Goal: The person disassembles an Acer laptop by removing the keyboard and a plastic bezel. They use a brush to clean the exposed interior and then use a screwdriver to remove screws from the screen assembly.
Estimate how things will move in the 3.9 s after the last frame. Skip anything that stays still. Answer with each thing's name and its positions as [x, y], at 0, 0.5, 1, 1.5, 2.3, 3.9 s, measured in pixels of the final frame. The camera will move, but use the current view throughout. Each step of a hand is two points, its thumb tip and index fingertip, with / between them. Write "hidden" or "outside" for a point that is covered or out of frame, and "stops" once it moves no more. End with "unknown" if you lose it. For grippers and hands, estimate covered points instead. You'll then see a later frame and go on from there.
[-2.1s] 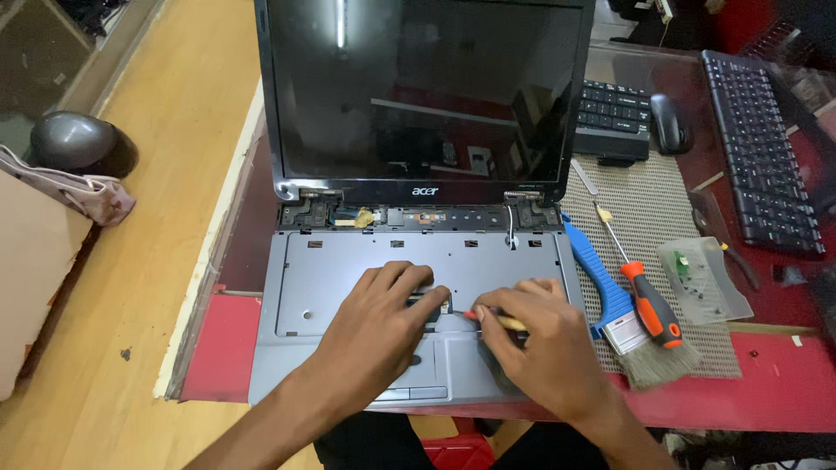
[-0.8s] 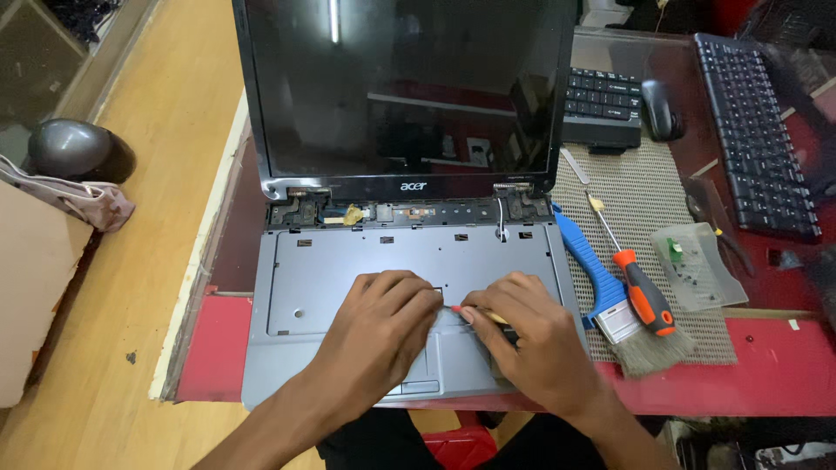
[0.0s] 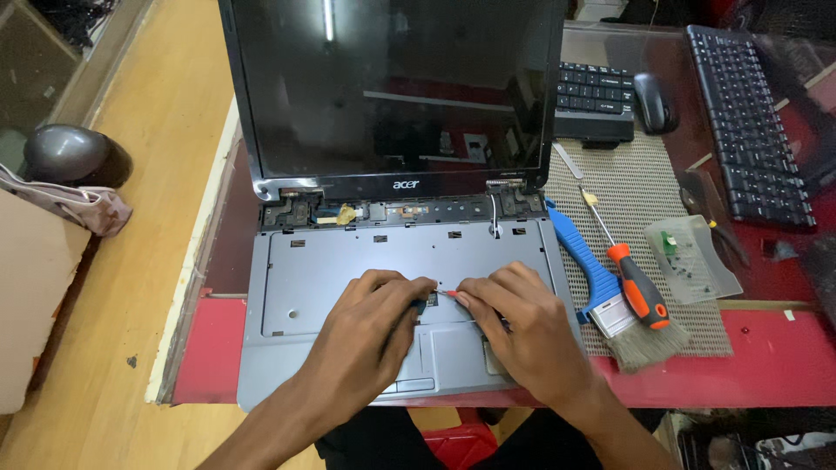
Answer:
small yellow and red screwdriver: [478, 307] [570, 309] [551, 316] [553, 326] [580, 297] [385, 183]
piece of yellow tape: [345, 214] [345, 214] [345, 214] [345, 214] [345, 214] [350, 187]
right hand: [459, 306]/[459, 293] [560, 302]/[549, 296] [541, 311]/[546, 317] [545, 329]/[545, 322] [584, 309]/[577, 293] [354, 183]/[351, 183]

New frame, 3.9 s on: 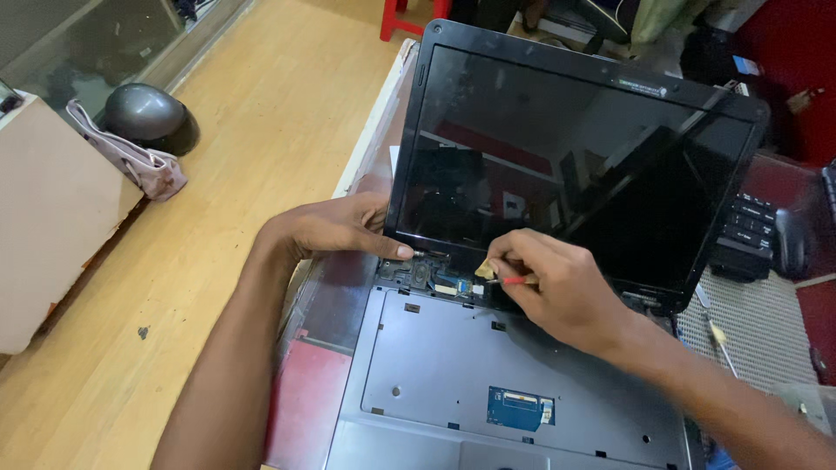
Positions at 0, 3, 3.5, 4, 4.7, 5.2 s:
small yellow and red screwdriver: [533, 281] outside [724, 427] [529, 314] [498, 317] [502, 319]
piece of yellow tape: [486, 269] hidden [779, 400] stops
left hand: [408, 268]/[431, 244] [416, 257]/[384, 248] [416, 261]/[430, 245] [414, 270]/[410, 199] [433, 293]/[445, 161] [435, 295]/[440, 163]
right hand: [496, 270]/[493, 269] outside unknown

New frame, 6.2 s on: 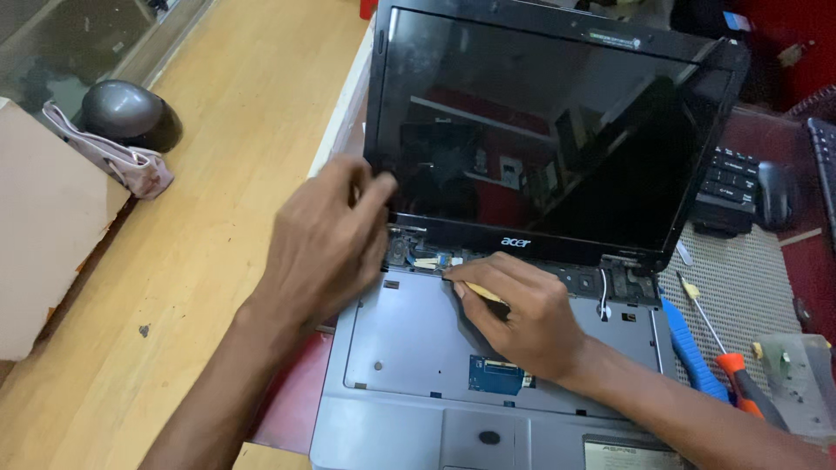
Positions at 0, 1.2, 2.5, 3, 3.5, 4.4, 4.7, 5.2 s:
small yellow and red screwdriver: [475, 289] [493, 277] [502, 266] [505, 262] [515, 270] [494, 266] [498, 268] [476, 238]
left hand: [391, 225]/[393, 189] [425, 248]/[424, 249] [424, 263]/[432, 270] [426, 264]/[438, 268] [417, 252]/[436, 244] [415, 262]/[431, 270] [442, 266]/[457, 256] [427, 242]/[431, 249]
right hand: [461, 296]/[449, 282] [474, 272]/[460, 263] [486, 261]/[472, 255] [492, 259]/[479, 249] [497, 263]/[484, 263] [475, 265]/[463, 260] [468, 267]/[458, 255] [490, 264]/[491, 234]

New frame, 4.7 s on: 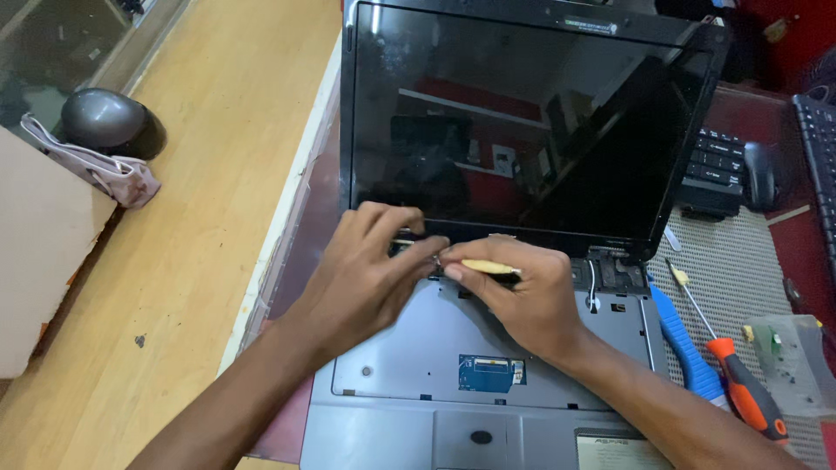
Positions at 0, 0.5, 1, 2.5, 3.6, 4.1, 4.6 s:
small yellow and red screwdriver: [479, 266] [456, 236] [510, 262] [482, 302] [471, 289] [478, 286] [482, 287]
left hand: [424, 266]/[439, 256] [406, 243]/[412, 249] [409, 253]/[429, 252] [416, 265]/[430, 269] [418, 271]/[440, 271] [419, 267]/[431, 265] [422, 268]/[436, 265]
right hand: [449, 266]/[439, 255] [472, 262]/[471, 231] [487, 264]/[490, 260] [459, 292]/[452, 290] [456, 291]/[447, 283] stops

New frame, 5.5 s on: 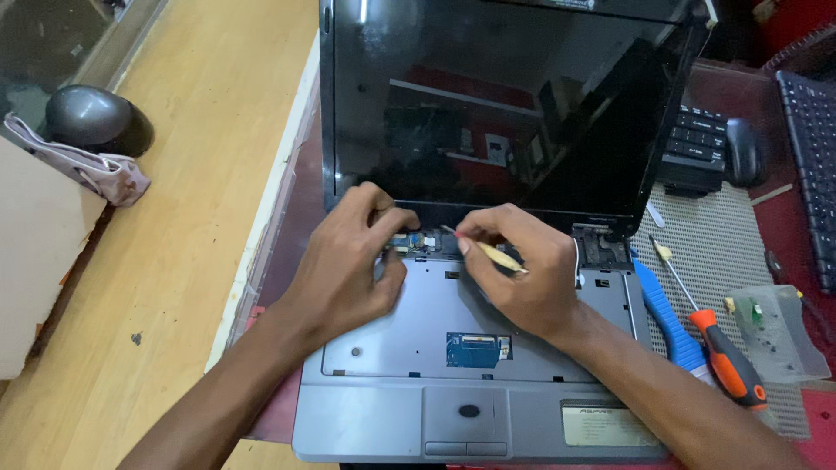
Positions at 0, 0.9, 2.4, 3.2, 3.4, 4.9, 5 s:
small yellow and red screwdriver: [490, 252] [462, 249] [470, 249] [469, 242] [468, 247] [474, 241] [474, 240]
left hand: [393, 255]/[422, 235] [397, 251]/[405, 254] [415, 242]/[424, 240] [400, 249]/[416, 242] [405, 244]/[409, 249] [396, 262]/[411, 249] [400, 252]/[413, 246]
right hand: [463, 244]/[454, 241] [442, 249]/[434, 248] [439, 254]/[446, 256] [438, 249]/[442, 247] [438, 252]/[440, 249] [443, 248]/[439, 241] [442, 246]/[440, 241]

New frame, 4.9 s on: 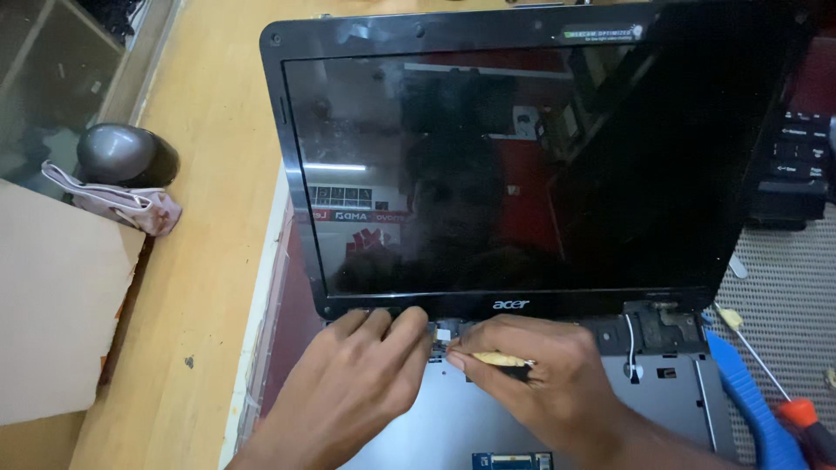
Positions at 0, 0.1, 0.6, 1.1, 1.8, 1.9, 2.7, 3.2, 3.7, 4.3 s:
small yellow and red screwdriver: [491, 358] [491, 358] [488, 362] [487, 363] [491, 364] [488, 361] [489, 362] [483, 365] [475, 369] [477, 378]
left hand: [405, 359]/[421, 343] [407, 352]/[422, 341] [422, 349]/[429, 337] [414, 368]/[431, 338] [410, 361]/[432, 338] [396, 353]/[425, 337] [408, 353]/[420, 331] [368, 341]/[380, 324] [319, 300]/[326, 285] [314, 258]/[336, 230]
right hand: [453, 369]/[448, 359] [451, 370]/[448, 361] [455, 376]/[449, 359] [453, 376]/[453, 360] [456, 376]/[452, 362] [454, 374]/[453, 361] [452, 379]/[448, 368] [450, 382]/[442, 367] [453, 383]/[435, 370] [451, 387]/[427, 373]

